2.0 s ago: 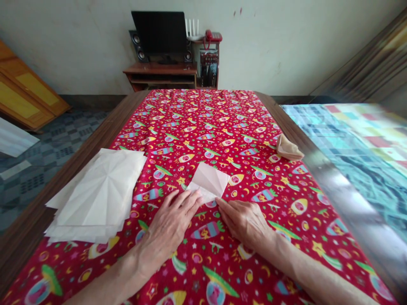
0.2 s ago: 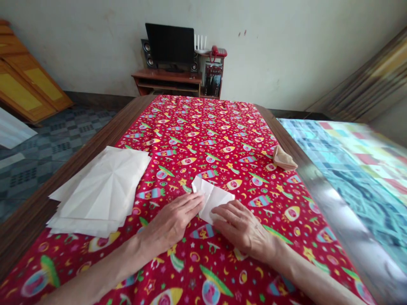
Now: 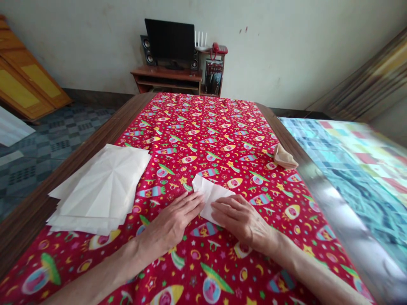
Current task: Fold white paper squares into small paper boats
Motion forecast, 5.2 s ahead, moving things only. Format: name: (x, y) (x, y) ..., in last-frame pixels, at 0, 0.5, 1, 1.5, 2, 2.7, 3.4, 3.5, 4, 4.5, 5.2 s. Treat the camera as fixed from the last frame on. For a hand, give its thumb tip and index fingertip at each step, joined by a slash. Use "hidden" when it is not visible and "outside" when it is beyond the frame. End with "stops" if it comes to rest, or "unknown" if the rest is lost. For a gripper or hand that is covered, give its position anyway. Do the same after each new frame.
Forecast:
left hand: (183, 216)/(207, 205) (191, 217)/(208, 208) (190, 219)/(208, 210) (190, 220)/(208, 212) (193, 222)/(209, 211) (194, 222)/(211, 212) (191, 217)/(214, 206) (190, 217)/(213, 207) (198, 213)/(207, 217) (206, 202)/(211, 179) (206, 202)/(207, 181)
right hand: (221, 224)/(212, 220) (215, 202)/(218, 207) (212, 198)/(217, 201) (212, 198)/(217, 200) (212, 197)/(217, 200) (214, 237)/(211, 210) (222, 225)/(212, 213) (225, 225)/(215, 214) (220, 207)/(221, 211) (225, 201)/(229, 198) (225, 201)/(227, 193)

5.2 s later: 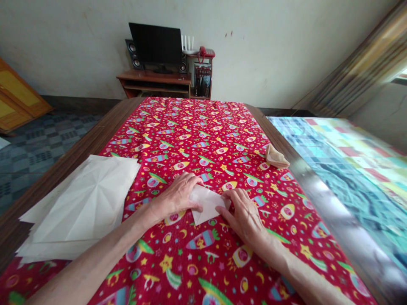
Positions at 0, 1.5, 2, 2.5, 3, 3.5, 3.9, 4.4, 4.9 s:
small folded white paper: (207, 204) (206, 205) (204, 202) (205, 203) (207, 204) (205, 206) (203, 186) (205, 196) (205, 192)
left hand: (201, 209)/(202, 187) (184, 208)/(203, 198) (204, 226)/(213, 207) (183, 210)/(192, 194) (199, 201)/(202, 183) (194, 198)/(189, 198) (187, 183)/(190, 187) (186, 205)/(193, 203) (188, 197)/(187, 201)
right hand: (220, 206)/(222, 198) (220, 217)/(215, 212) (224, 230)/(215, 209) (232, 229)/(223, 210) (221, 210)/(221, 195) (218, 207)/(215, 191) (222, 189)/(217, 189) (225, 205)/(217, 199) (223, 200)/(221, 203)

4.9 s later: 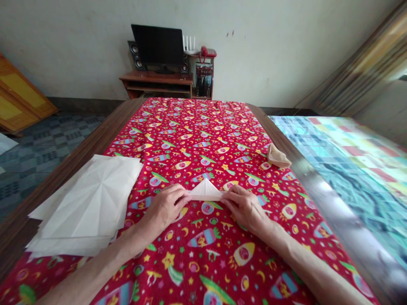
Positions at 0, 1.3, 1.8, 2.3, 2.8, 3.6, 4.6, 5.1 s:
small folded white paper: (206, 191) (205, 191) (205, 190) (205, 192) (203, 190) (197, 183) (204, 193) (205, 194)
left hand: (190, 196)/(189, 200) (213, 220)/(220, 198) (207, 219)/(216, 198) (180, 213)/(189, 198) (197, 197)/(205, 187) (202, 187)/(196, 168) (197, 193)/(201, 176) (192, 194)/(205, 178)
right hand: (224, 200)/(222, 202) (222, 194)/(227, 198) (218, 222)/(210, 201) (223, 214)/(215, 203) (209, 199)/(209, 196) (209, 192)/(207, 193) (213, 190)/(211, 190) (216, 191)/(209, 183)

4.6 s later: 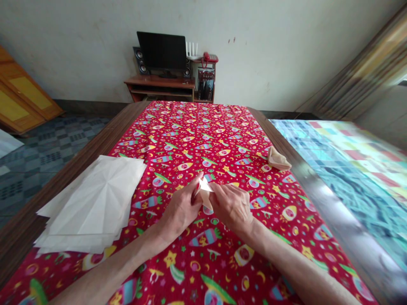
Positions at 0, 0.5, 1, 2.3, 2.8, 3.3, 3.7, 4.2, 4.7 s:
small folded white paper: (205, 194) (206, 195) (205, 203) stops
left hand: (198, 194)/(202, 177) (194, 195)/(207, 179) (194, 201)/(206, 189) (195, 208)/(201, 206) (194, 200)/(192, 206) (195, 199)/(189, 204) (198, 203)/(202, 194) (199, 223)/(209, 203) (195, 219)/(207, 202)
right hand: (214, 190)/(212, 191) (217, 192)/(210, 184) (215, 199)/(208, 192) (216, 210)/(211, 208) (215, 200)/(217, 206) stops

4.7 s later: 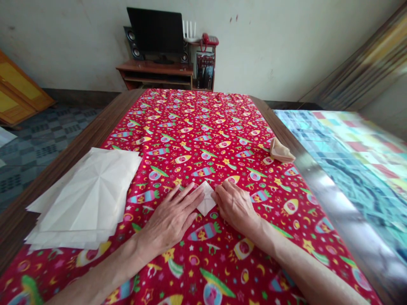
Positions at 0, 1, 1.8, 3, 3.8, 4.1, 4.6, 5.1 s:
small folded white paper: (205, 198) (203, 198) (202, 196) (203, 194) (203, 193) (201, 193) (199, 189) (199, 188)
left hand: (193, 213)/(207, 195) (183, 207)/(193, 196) (200, 183)/(196, 195) (196, 195)/(202, 195) (198, 196)/(199, 199) (197, 210)/(203, 200) (191, 203)/(196, 204) (190, 191)/(186, 196)
right hand: (215, 193)/(218, 197) (233, 214)/(212, 199) (199, 199)/(201, 198) (218, 200)/(202, 198) (219, 204)/(210, 199) (212, 208)/(205, 204) (210, 197)/(207, 198) (209, 188)/(214, 192)

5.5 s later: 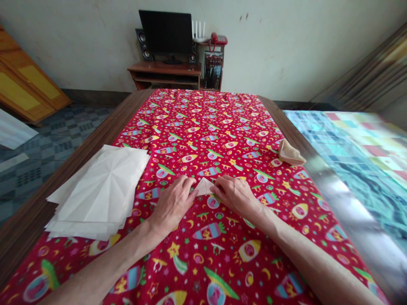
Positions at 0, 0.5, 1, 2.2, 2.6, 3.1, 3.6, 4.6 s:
left hand: (196, 190)/(196, 184) (205, 213)/(214, 193) (201, 211)/(210, 192) (202, 192)/(206, 181) (201, 191)/(204, 182) (202, 184)/(203, 166) (196, 184)/(204, 170) (198, 192)/(197, 196)
right hand: (213, 188)/(218, 189) (212, 187)/(218, 188) (224, 203)/(209, 191) (210, 194)/(207, 189) (212, 192)/(208, 189) (209, 185)/(210, 188) (214, 185)/(210, 185) (212, 191)/(211, 194)

